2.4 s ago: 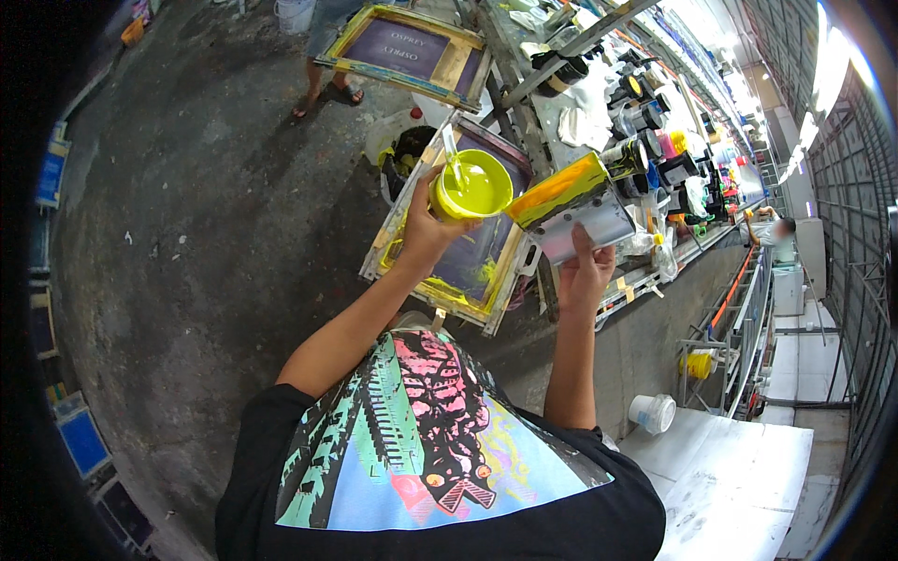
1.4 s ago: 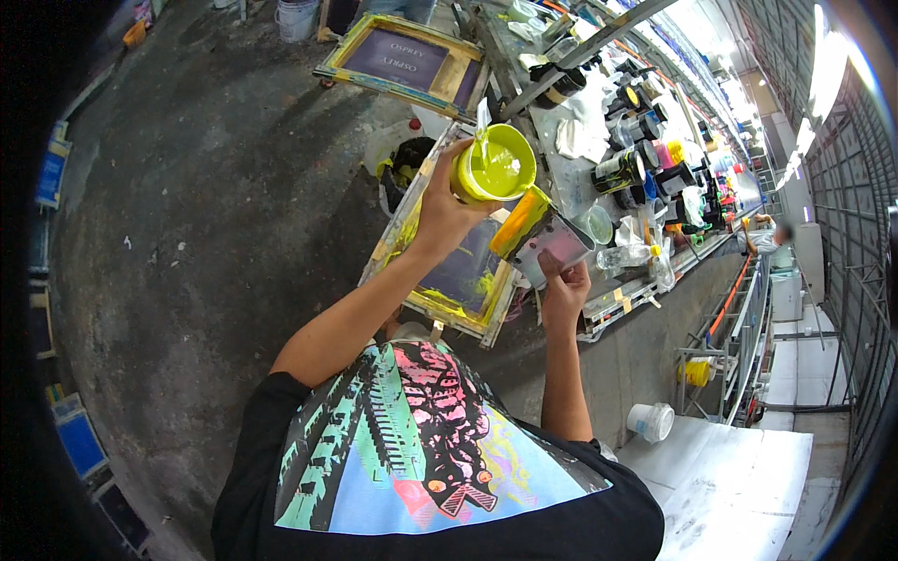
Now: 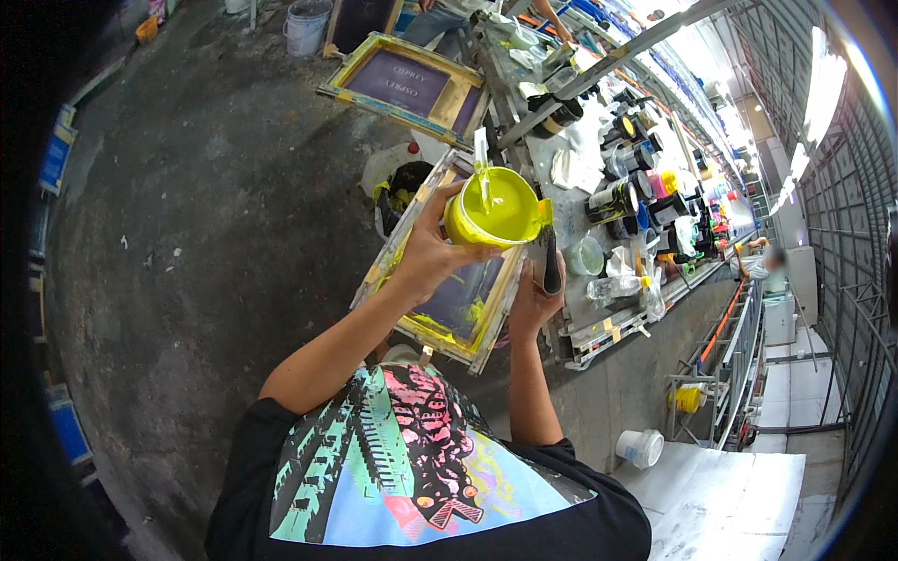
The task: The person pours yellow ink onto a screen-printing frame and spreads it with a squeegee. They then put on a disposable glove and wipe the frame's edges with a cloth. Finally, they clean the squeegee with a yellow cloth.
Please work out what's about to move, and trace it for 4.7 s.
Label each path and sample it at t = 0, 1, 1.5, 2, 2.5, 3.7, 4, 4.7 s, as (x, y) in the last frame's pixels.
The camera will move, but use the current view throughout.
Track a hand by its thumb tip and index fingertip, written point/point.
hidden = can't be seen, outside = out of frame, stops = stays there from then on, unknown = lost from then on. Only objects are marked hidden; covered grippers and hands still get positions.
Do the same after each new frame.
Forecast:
yellow ink cup with white spatula: (494, 209) (428, 208) (431, 193) (354, 215) (347, 230) (391, 236) (395, 241) (383, 252)
metal squeegee with yellow blade: (547, 250) (517, 267) (494, 277) (440, 227) (402, 302) (460, 325) (441, 336) (454, 325)
left hand: (500, 253)/(476, 188) (430, 242)/(408, 193) (432, 230)/(413, 176) (359, 251)/(333, 209) (354, 265)/(330, 229) (388, 270)/(370, 227) (390, 275)/(373, 233) (384, 287)/(364, 242)
right hand: (529, 264)/(547, 249) (516, 282)/(496, 273) (502, 287)/(477, 286) (452, 239)/(451, 230) (402, 316)/(394, 299) (467, 337)/(454, 332) (452, 348)/(444, 335) (455, 322)/(453, 317)

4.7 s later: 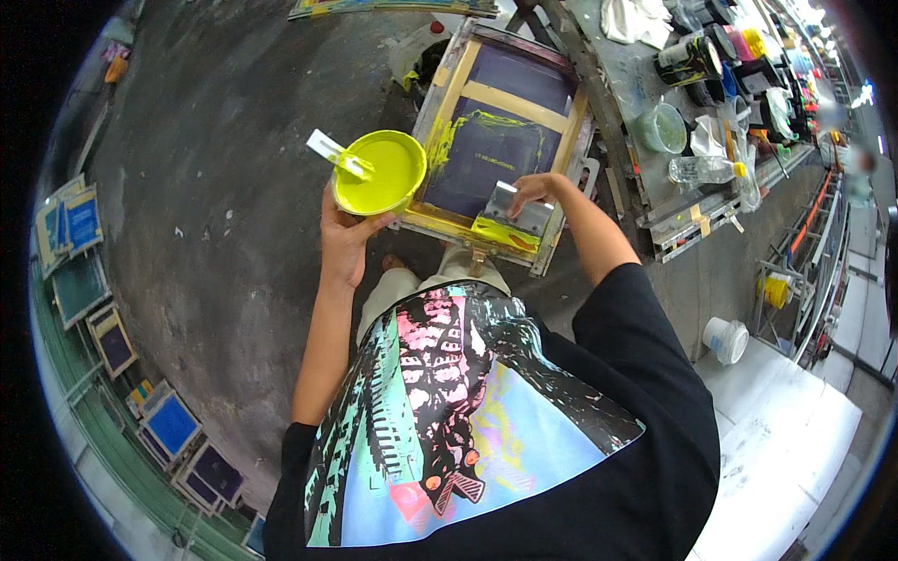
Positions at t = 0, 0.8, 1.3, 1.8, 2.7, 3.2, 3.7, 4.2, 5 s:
yellow ink cup with white spatula: (379, 174) (496, 115) (475, 119) (430, 123) (518, 193) (626, 215) (532, 240) (526, 116) (608, 43)
metal squeegee with yellow blade: (512, 217) (543, 196) (565, 207) (581, 189) (646, 271) (659, 287) (650, 332) (595, 411) (651, 354)
left hand: (390, 216)/(355, 169) (513, 150)/(475, 93) (492, 164)/(441, 100) (452, 180)/(391, 113) (521, 243)/(481, 165) (619, 266)/(591, 189) (530, 276)/(498, 222) (527, 151)/(495, 111) (612, 63)/(588, 33)
right hand: (510, 215)/(510, 207) (561, 186)/(571, 161) (585, 201)/(578, 176) (606, 204)/(586, 166) (654, 262)/(667, 239) (652, 276)/(664, 282) (640, 337)/(646, 339) (589, 424)/(596, 424) (640, 369)/(648, 380)

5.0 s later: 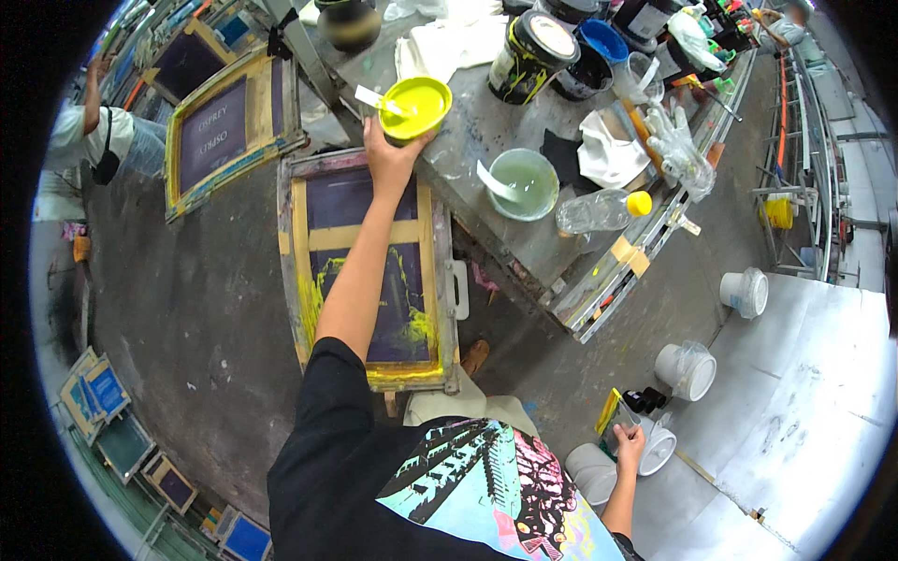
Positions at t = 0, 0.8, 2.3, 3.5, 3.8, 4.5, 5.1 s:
yellow ink cup with white spatula: (414, 109) (405, 84) stops
metal squeegee with yellow blade: (617, 419) (658, 324) (615, 293) stops
left hand: (431, 133)/(390, 111) (403, 175)/(356, 162) (470, 385)/(430, 376) (453, 516)/(424, 521) (370, 550)/(360, 552) (267, 503)/(260, 503) (213, 430)/(209, 423)
right hand: (615, 428)/(627, 437) (671, 328)/(670, 325) (703, 159)/(708, 151) (455, 512)/(432, 507) (362, 532)/(352, 536) (199, 490)/(185, 486) (154, 365)/(130, 346)

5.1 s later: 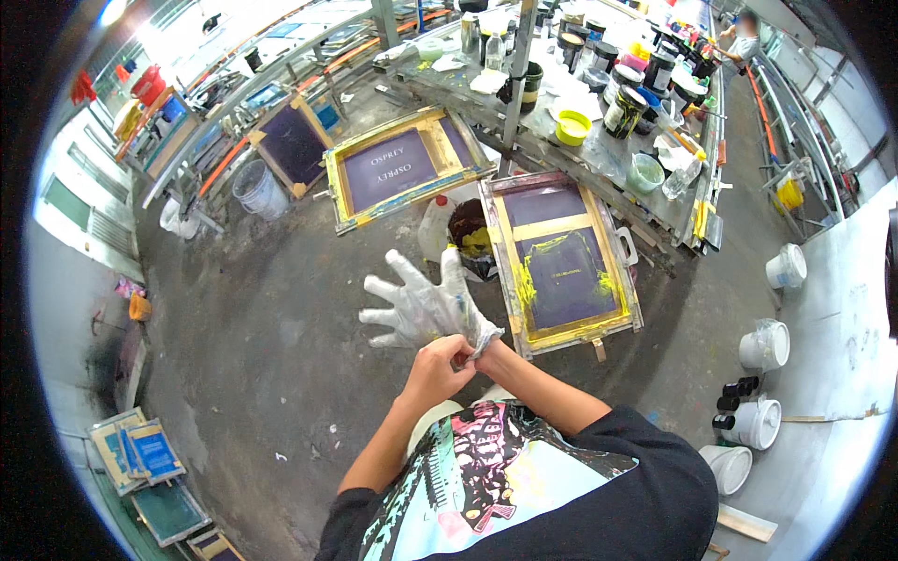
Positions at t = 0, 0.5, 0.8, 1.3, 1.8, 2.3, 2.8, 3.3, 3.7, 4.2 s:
white wiping cloth with yellow stains: (488, 81) (488, 81) (488, 81) (488, 81) (488, 81) (491, 75) (494, 86) (490, 92) (529, 108) (580, 68)
left hand: (470, 364)/(467, 355) (499, 338)/(500, 329) (514, 286)/(517, 278) (530, 178)/(534, 178) (482, 96)/(480, 88) (478, 77)/(474, 77) (486, 97)/(488, 87) (492, 105)/(499, 94) (505, 111)/(515, 96) (540, 85)/(535, 70)
right hand: (455, 252)/(392, 255) (553, 230)/(499, 199) (575, 194)/(526, 154) (633, 251)/(613, 255) (620, 312)/(595, 311) (564, 164)/(560, 174) (480, 92)/(479, 96) (496, 89)/(496, 94) (532, 108)/(526, 119) (583, 59)/(578, 60)

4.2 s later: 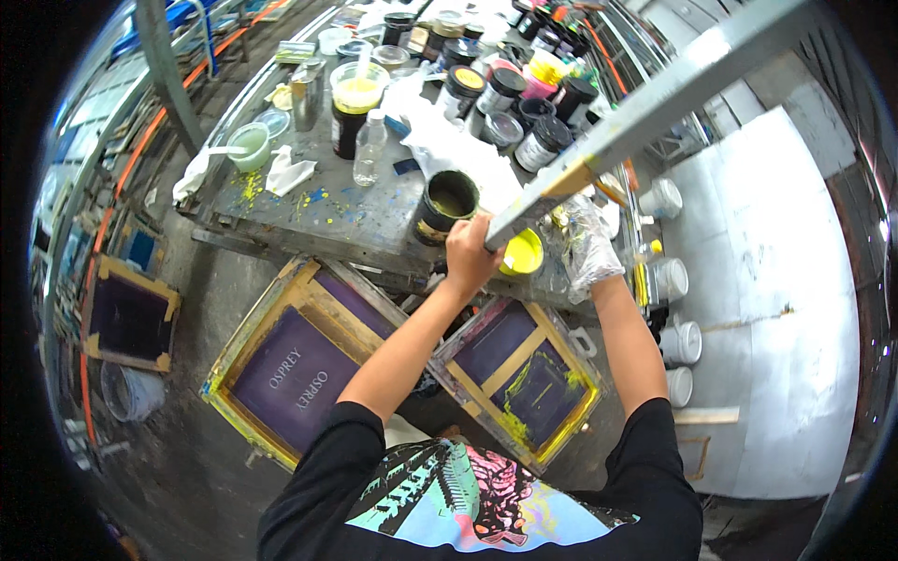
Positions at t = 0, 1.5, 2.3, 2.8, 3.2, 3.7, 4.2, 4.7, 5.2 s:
white wiping cloth with yellow stains: (568, 213) (451, 209) hidden hidden hidden hidden hidden hidden (469, 191)
right hand: (572, 196)/(554, 185) (444, 215)/(447, 219) (444, 201)/(448, 207) (439, 201)/(441, 205) (457, 198)/(458, 200) (460, 191)/(461, 192) (463, 194)/(464, 191) (464, 195)/(463, 190) (492, 176)/(480, 177)

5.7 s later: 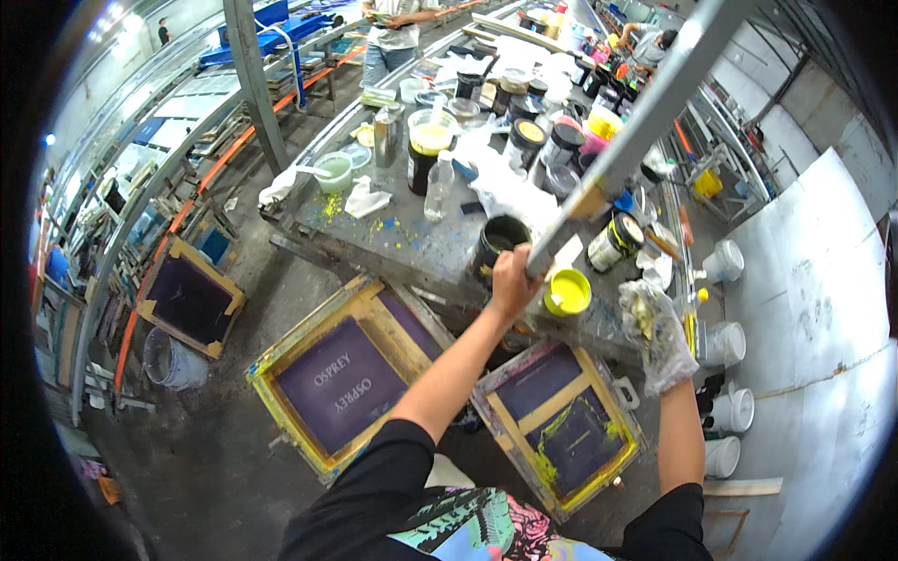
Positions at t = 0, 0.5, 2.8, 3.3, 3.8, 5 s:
white wiping cloth with yellow stains: (638, 306) (646, 440) (523, 432) (527, 444) (518, 436) (575, 470)
left hand: (549, 264)/(531, 251) (501, 422)/(467, 403) (488, 435)/(476, 431) stops
right hand: (659, 295)/(637, 289) (641, 449)/(645, 428) (541, 427)/(534, 423) (539, 449)/(529, 440) (532, 448)/(523, 442) (583, 462)/(570, 458)

